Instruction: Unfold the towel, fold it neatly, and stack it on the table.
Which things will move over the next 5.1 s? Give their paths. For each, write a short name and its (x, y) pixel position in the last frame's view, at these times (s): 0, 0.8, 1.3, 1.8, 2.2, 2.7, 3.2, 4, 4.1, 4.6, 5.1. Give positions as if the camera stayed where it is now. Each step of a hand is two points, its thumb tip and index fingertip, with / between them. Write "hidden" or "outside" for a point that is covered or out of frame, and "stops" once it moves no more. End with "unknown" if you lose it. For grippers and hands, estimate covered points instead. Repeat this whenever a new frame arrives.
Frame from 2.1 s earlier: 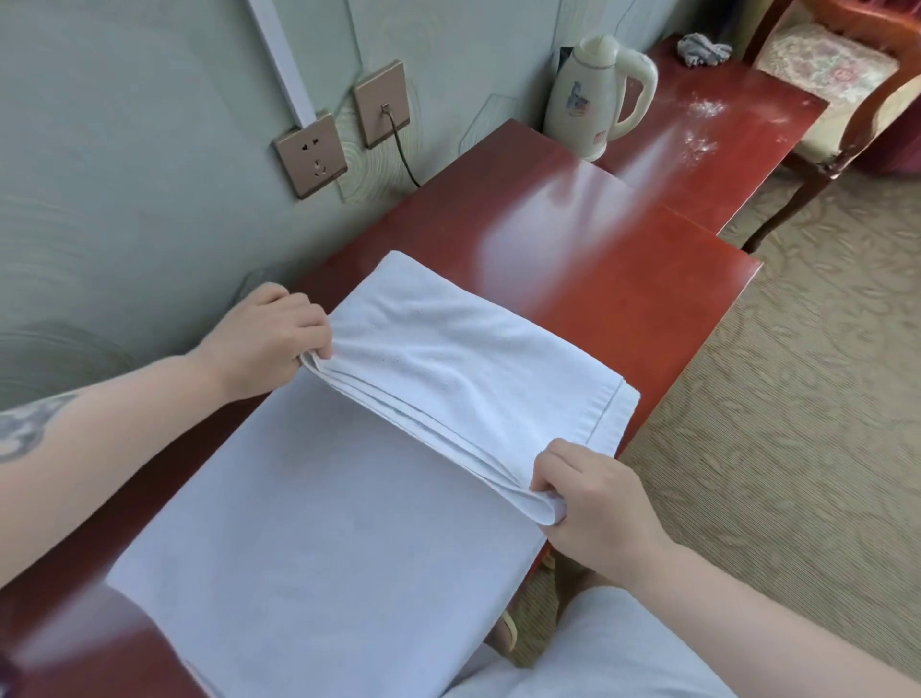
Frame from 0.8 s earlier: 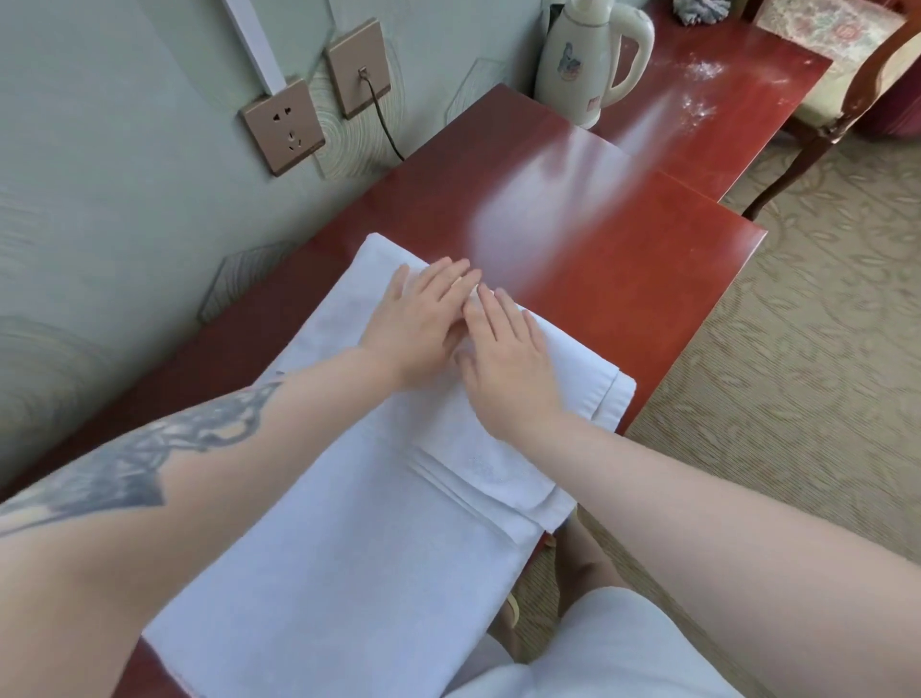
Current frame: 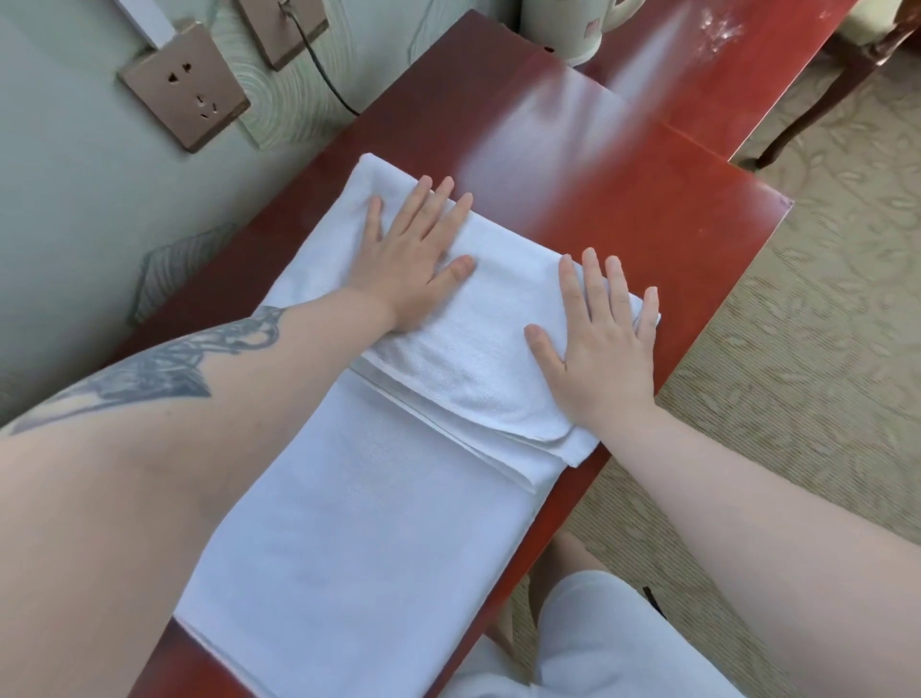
white towel with stitched hem: (403, 417) (465, 314) (423, 368) (393, 441) (391, 442) (346, 475) (338, 451) (350, 433) (347, 436) (356, 448) (384, 466)
left hand: (467, 254)/(463, 193) (457, 109)/(512, 83) (365, 158)/(394, 122) (176, 425)/(225, 409) (351, 414)/(333, 378) (301, 478)/(374, 408) (327, 489)/(240, 464) (201, 569)/(183, 592) (228, 580)/(229, 601) (364, 575)/(375, 585) (419, 509)/(410, 493)
right hand: (534, 323)/(571, 262) (652, 199)/(675, 171) (620, 301)/(633, 265) (476, 602)/(433, 559) (447, 482)/(449, 424) outside/(264, 604) (379, 446)/(352, 382) (428, 293)/(441, 298) (435, 305)/(455, 306) (472, 393)/(493, 360) (486, 438)/(469, 435)

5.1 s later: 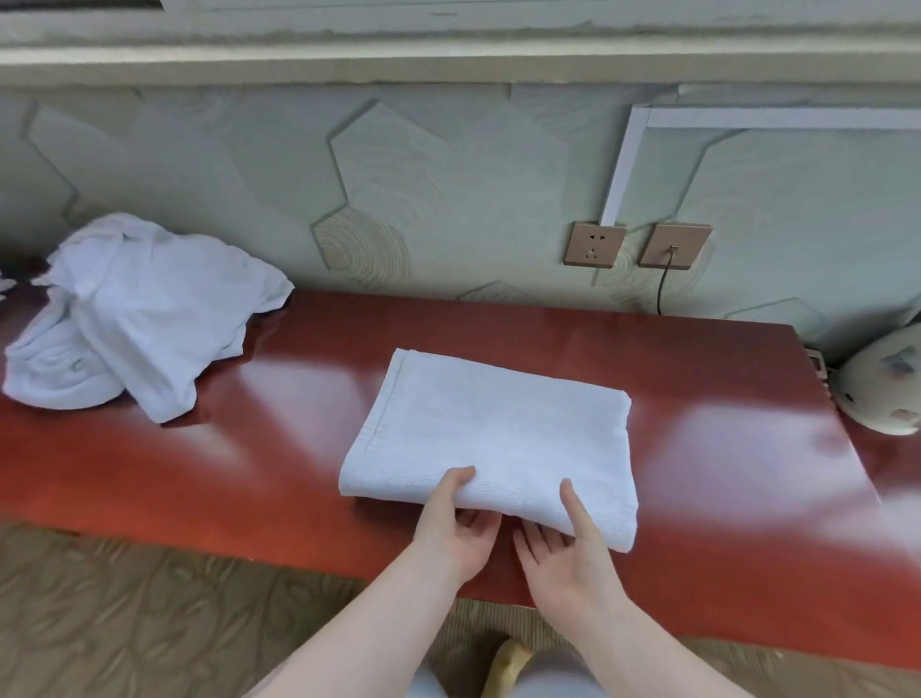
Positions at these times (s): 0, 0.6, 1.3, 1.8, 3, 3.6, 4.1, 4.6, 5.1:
white towel with stitched hem: (497, 442) (375, 490) outside outside outside outside stops
left hand: (490, 473)/(486, 474) (282, 503)/(297, 498) outside outside outside outside outside outside outside
right hand: (554, 484)/(541, 488) (388, 499)/(410, 497) outside outside outside outside outside outside outside

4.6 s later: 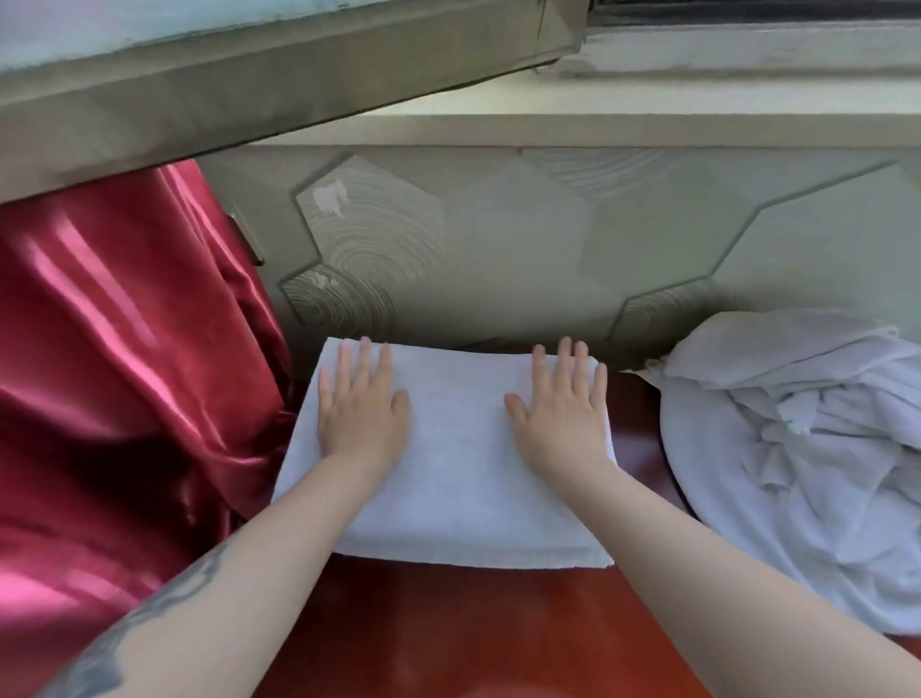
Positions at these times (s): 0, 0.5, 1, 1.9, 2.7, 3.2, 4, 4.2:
white towel with frayed edge: (835, 410) (835, 410) (835, 410) (835, 410) (858, 408) (802, 417) outside outside
left hand: (398, 387)/(381, 341) (430, 411)/(413, 363) (430, 413)/(412, 374) (786, 638)/(761, 545) outside outside outside outside
right hand: (511, 391)/(542, 345) (506, 414)/(522, 368) (507, 410)/(522, 367) outside/(806, 630) outside outside unknown

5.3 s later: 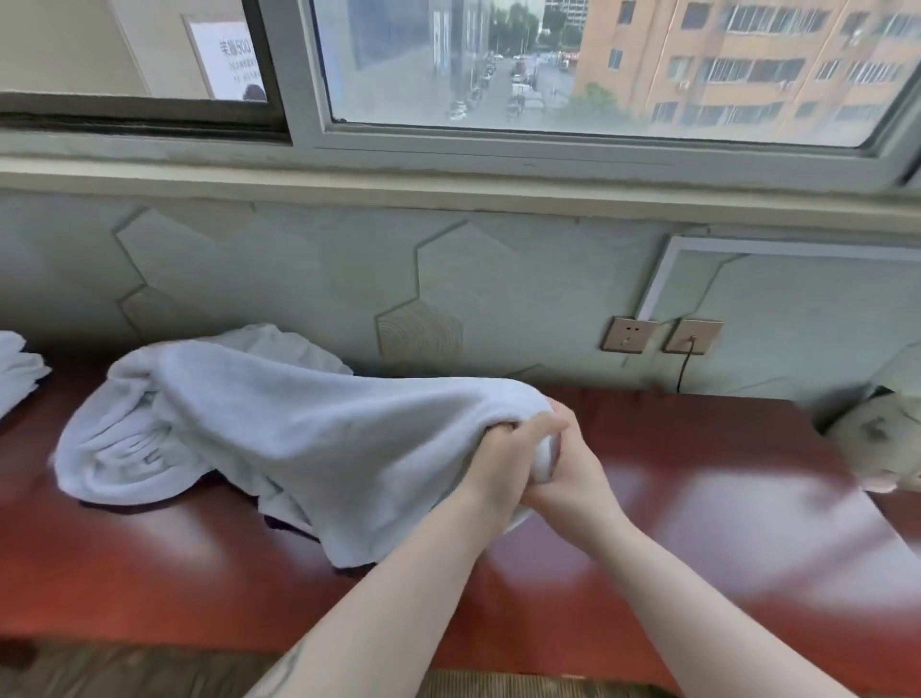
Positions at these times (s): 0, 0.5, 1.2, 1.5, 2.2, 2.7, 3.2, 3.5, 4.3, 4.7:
white towel with frayed edge: (353, 446) (395, 481) (401, 459) (435, 474) (576, 513) (568, 517) (590, 503) (580, 500) (607, 491) (619, 507)
left hand: (557, 416)/(565, 440) (539, 464)/(533, 446) (588, 418)/(581, 401) (640, 425)/(615, 426) (673, 441)/(650, 412) (664, 519)/(605, 493) (702, 631)/(650, 571) (665, 669)/(647, 607) (766, 601)/(768, 606) (803, 664)/(769, 623)
right hand: (502, 483)/(522, 400) (600, 440)/(623, 459) (583, 517)/(559, 455) (607, 453)/(588, 452) (809, 424)/(782, 427) (760, 578)/(713, 533) (807, 628)/(783, 591) (851, 634)/(837, 623) outside outside/(900, 561)

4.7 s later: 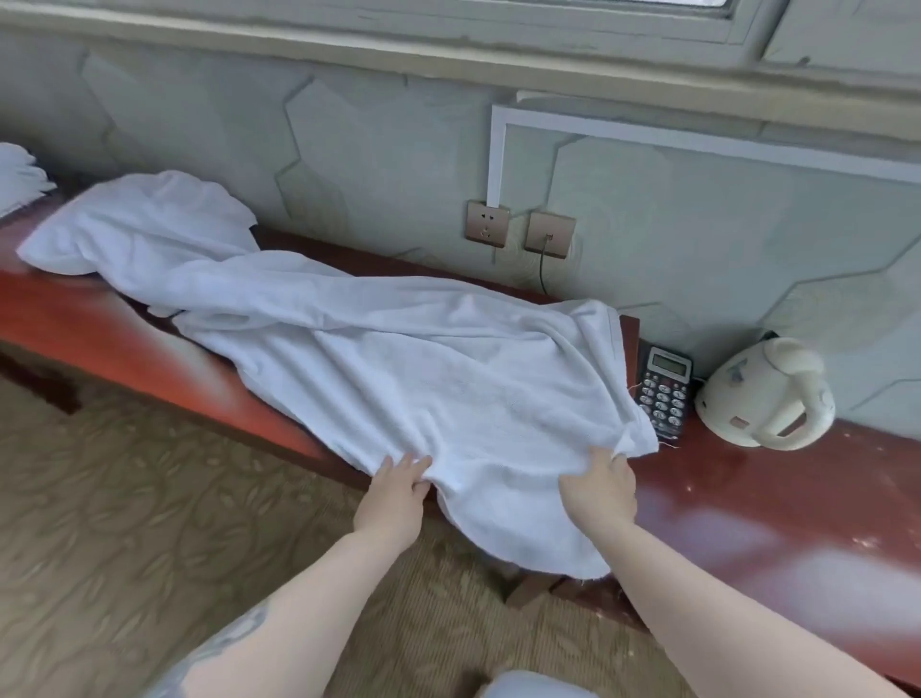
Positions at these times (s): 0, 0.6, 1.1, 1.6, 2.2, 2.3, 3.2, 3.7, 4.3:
white towel with frayed edge: (432, 377) (417, 366) (417, 366) (417, 366) (289, 364) (297, 360) (354, 377) (292, 344) (267, 335)
left hand: (420, 475)/(429, 450) (289, 439)/(309, 417) (184, 371)/(203, 356) (128, 321)/(127, 296) (80, 200)/(85, 209) (82, 187)/(105, 196) (147, 284)/(159, 284) (17, 233)/(31, 246) outside
right hand: (574, 483)/(593, 447) (441, 412)/(491, 374) (244, 372)/(260, 344) (149, 307)/(150, 259) (125, 206)/(135, 214) (147, 201)/(171, 205) (147, 297)/(155, 304) outside/(4, 274) (17, 308)/(41, 288)

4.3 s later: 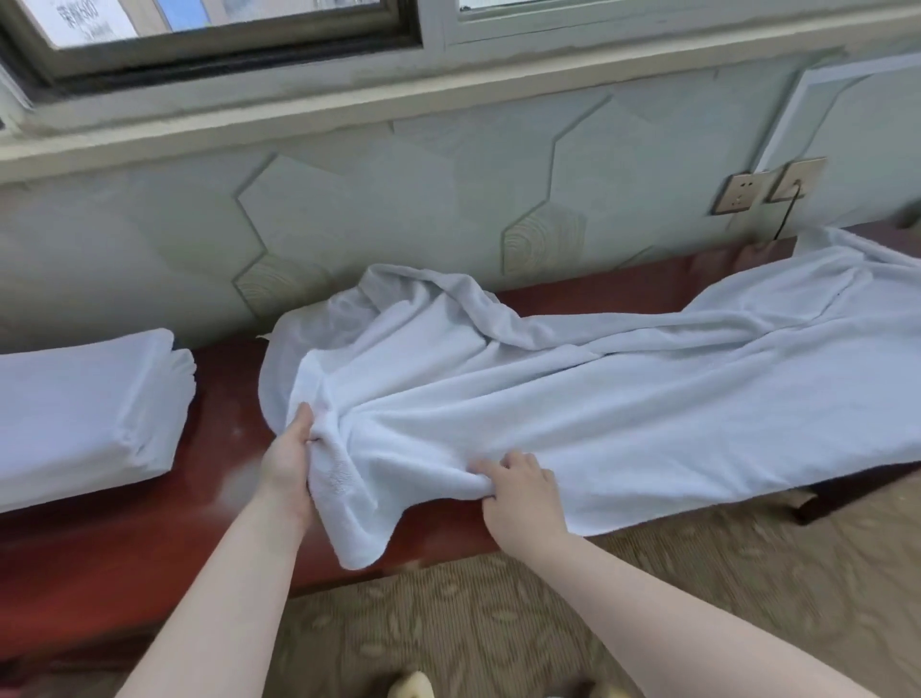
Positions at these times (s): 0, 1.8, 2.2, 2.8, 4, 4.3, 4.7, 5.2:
white towel with frayed edge: (590, 396) (682, 391) (699, 375) (683, 405) (698, 406) (702, 427) (743, 406) (734, 404)
left hand: (312, 400)/(345, 407) (786, 373)/(747, 343) (812, 356)/(810, 331) outside (811, 382)/(749, 359) (694, 319)/(680, 309) (604, 297)/(597, 286) (599, 282)/(593, 284)

